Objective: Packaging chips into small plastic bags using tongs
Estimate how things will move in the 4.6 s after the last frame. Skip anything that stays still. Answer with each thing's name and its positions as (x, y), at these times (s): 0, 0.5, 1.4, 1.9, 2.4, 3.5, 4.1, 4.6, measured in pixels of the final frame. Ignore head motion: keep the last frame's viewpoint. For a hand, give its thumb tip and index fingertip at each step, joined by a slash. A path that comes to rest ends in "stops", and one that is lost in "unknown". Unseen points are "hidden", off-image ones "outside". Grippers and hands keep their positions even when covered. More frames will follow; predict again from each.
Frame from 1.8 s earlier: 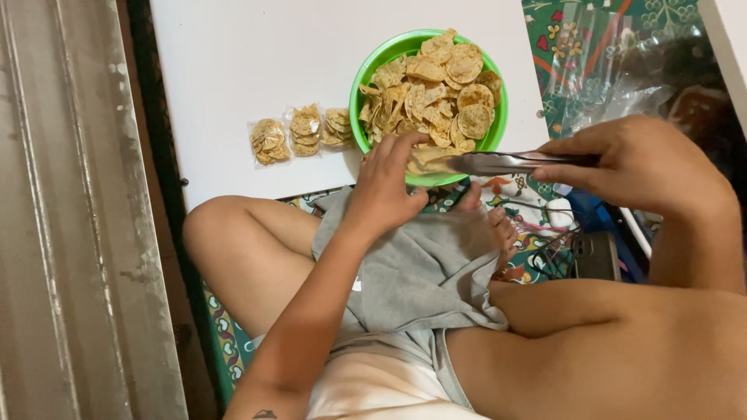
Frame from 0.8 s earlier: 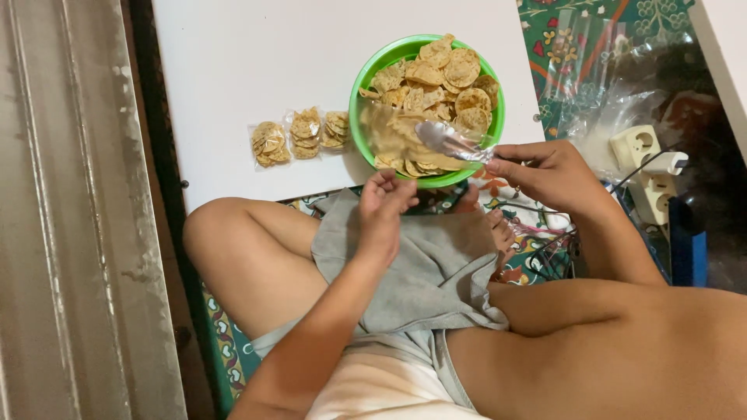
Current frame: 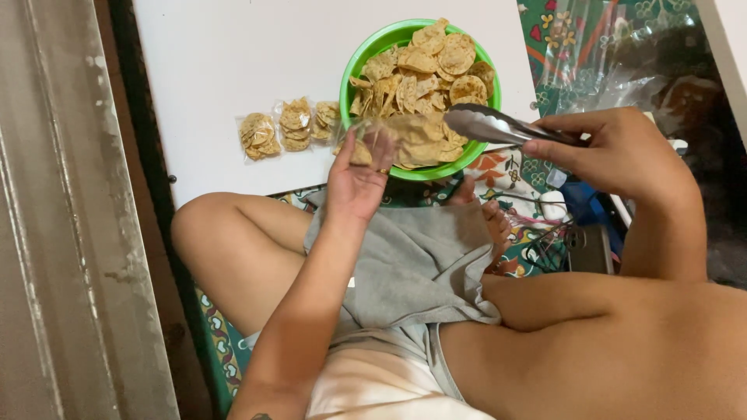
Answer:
metal tongs: (516, 131) (490, 141) (486, 131) (490, 119) (487, 106) (490, 103) (511, 122) (487, 142)
small clear plastic bag of chips: (385, 142) (385, 151) (386, 155) (386, 154) (386, 155) (381, 160) (368, 125) (390, 127)
left hand: (350, 138)/(355, 128) (347, 140)/(352, 132) (347, 145)/(352, 138) (346, 145)/(350, 138) (347, 146)/(352, 140) (346, 150)/(349, 142) (330, 121)/(337, 114) (356, 119)/(357, 107)
right hand: (530, 153)/(544, 130) (496, 156)/(512, 147) (489, 149)/(506, 128) (498, 137)/(518, 120) (496, 128)/(515, 109) (498, 115)/(514, 104) (535, 142)/(536, 130) (507, 159)/(507, 143)

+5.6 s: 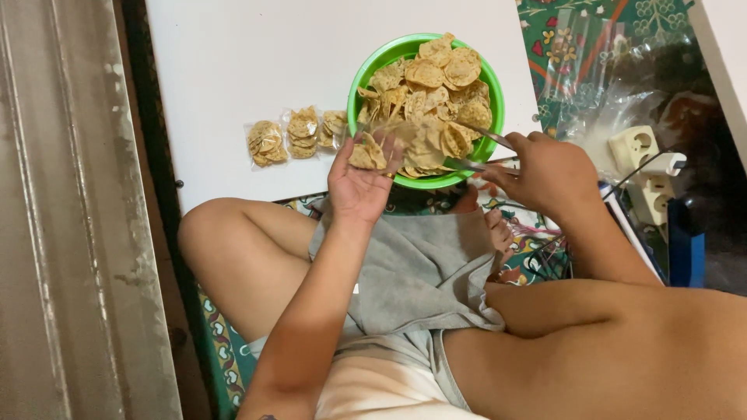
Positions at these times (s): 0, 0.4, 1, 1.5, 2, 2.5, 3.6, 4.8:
metal tongs: (493, 154) (498, 145) (488, 90) (461, 95) (470, 148) (464, 144) (487, 166) (500, 141)
small clear plastic bag of chips: (388, 148) (385, 149) (386, 151) (385, 151) (374, 152) (370, 152) (413, 162) (389, 153)
left hand: (346, 141)/(357, 135) (345, 146)/(355, 138) (346, 149)/(357, 139) (344, 150)/(357, 137) (332, 146)/(346, 138) (328, 147)/(342, 138) (383, 160)/(395, 145) (344, 151)/(357, 138)
right hand: (484, 173)/(511, 144) (515, 156)/(533, 155) (497, 105)/(513, 86) (472, 114)/(488, 81) (483, 158)/(488, 157) (474, 156)/(479, 154) (511, 182)/(508, 166) (507, 155)/(526, 156)

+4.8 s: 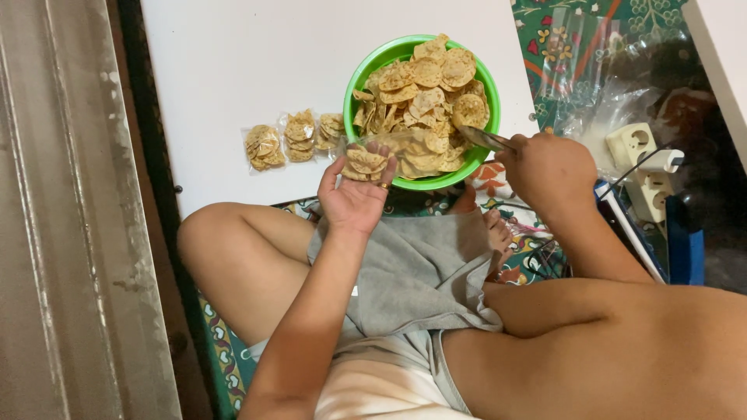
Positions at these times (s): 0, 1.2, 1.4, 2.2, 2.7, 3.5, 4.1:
metal tongs: (495, 142) (488, 148) (489, 143) (479, 131) (498, 138) (536, 110) (524, 78)
small clear plastic bag of chips: (385, 156) (385, 157) (384, 156) (383, 154) (381, 155) (392, 120) (359, 158)
left hand: (340, 155)/(353, 143) (341, 157)/(354, 142) (338, 154)/(351, 141) (336, 155)/(352, 139) (330, 155)/(347, 137) (343, 128)/(363, 112) (315, 161)/(337, 142)
right hand: (502, 156)/(521, 157) (498, 164)/(507, 143) (506, 162)/(516, 140) (509, 122)/(510, 130) (535, 124)/(538, 138) (561, 130)/(570, 102) (541, 96)/(565, 70)

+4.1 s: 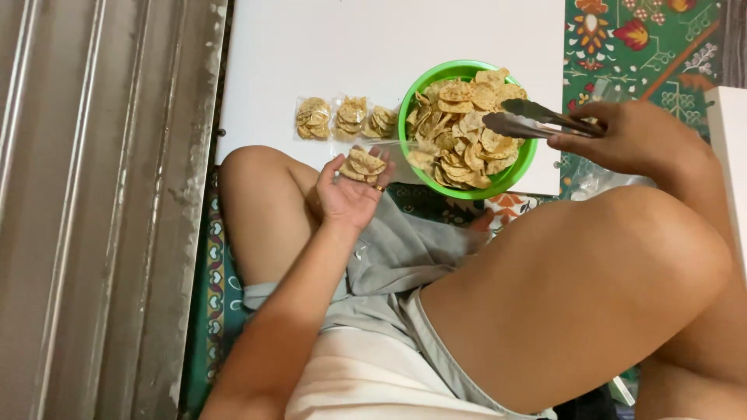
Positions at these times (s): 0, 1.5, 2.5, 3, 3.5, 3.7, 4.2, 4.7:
metal tongs: (544, 124) (591, 124) (515, 143) (510, 143) (539, 131) (520, 148) (487, 159) (521, 134)
small clear plastic bag of chips: (381, 162) (389, 174) (402, 176) (401, 176) (385, 159) (382, 160) (409, 165) (390, 158)
left hand: (341, 155)/(363, 144) (350, 167)/(377, 155) (365, 172)/(391, 157) (364, 172)/(389, 157) (337, 162)/(366, 147) (335, 163)/(361, 146) (363, 163)/(390, 144) (346, 161)/(372, 143)
right hand: (557, 141)/(579, 126) (611, 144)/(627, 116) (535, 156)/(513, 122) (531, 147)/(525, 133) (556, 141)/(566, 119) (550, 156)/(548, 141) (516, 169)/(514, 148) (532, 151)/(552, 135)

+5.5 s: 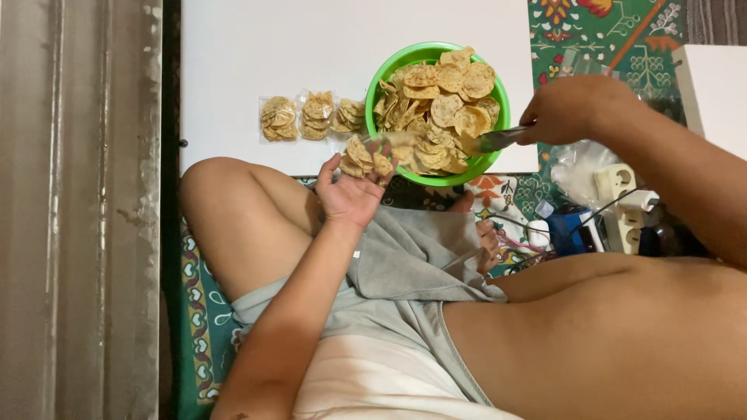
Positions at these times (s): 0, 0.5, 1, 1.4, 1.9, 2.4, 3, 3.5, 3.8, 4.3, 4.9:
metal tongs: (509, 136) (508, 112) (493, 146) (493, 142) (511, 103) (473, 135) (503, 105) (464, 140) (461, 142) (463, 140) (479, 148)
small clear plastic bag of chips: (376, 157) (377, 158) (379, 159) (381, 159) (373, 155) (392, 154) (378, 151) (379, 156) stops
left hand: (336, 156)/(360, 141) (339, 159)/(364, 141) (341, 153)/(360, 142) (341, 155)/(360, 143) (333, 158)/(359, 142) (349, 157)/(376, 143) (343, 149)/(364, 137) (343, 145)/(363, 140) stops
right hand: (518, 138)/(530, 128) (529, 122)/(548, 109) (498, 152)/(520, 151) (500, 143)/(512, 141) (540, 110)/(538, 101) (501, 140)/(496, 127) (519, 119)/(521, 101) (496, 146)/(495, 140) (491, 143)/(485, 142) (497, 141)/(493, 139) (507, 145)/(519, 150)

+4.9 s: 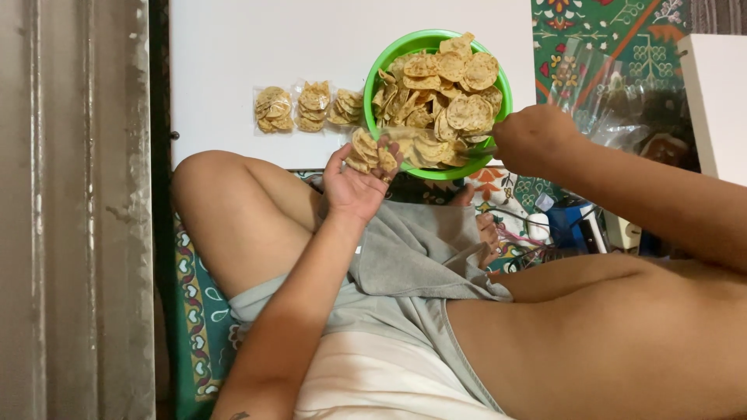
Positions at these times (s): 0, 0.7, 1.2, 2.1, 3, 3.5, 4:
metal tongs: (484, 142) (493, 136) (511, 127) (488, 133) (517, 109) (510, 121) (490, 120)
small clear plastic bag of chips: (381, 152) (381, 152) (374, 149) (401, 144) (383, 148) stops
left hand: (348, 141)/(367, 134) (346, 143)/(367, 136) (339, 147)/(364, 132) (357, 147)/(382, 129) (345, 150)/(369, 136) stops
right hand: (514, 141)/(525, 146) (529, 129)/(533, 137) (531, 130)/(536, 121) (518, 143)/(511, 120) (523, 126)/(544, 103) (522, 138)/(532, 105) (507, 132)/(496, 89)

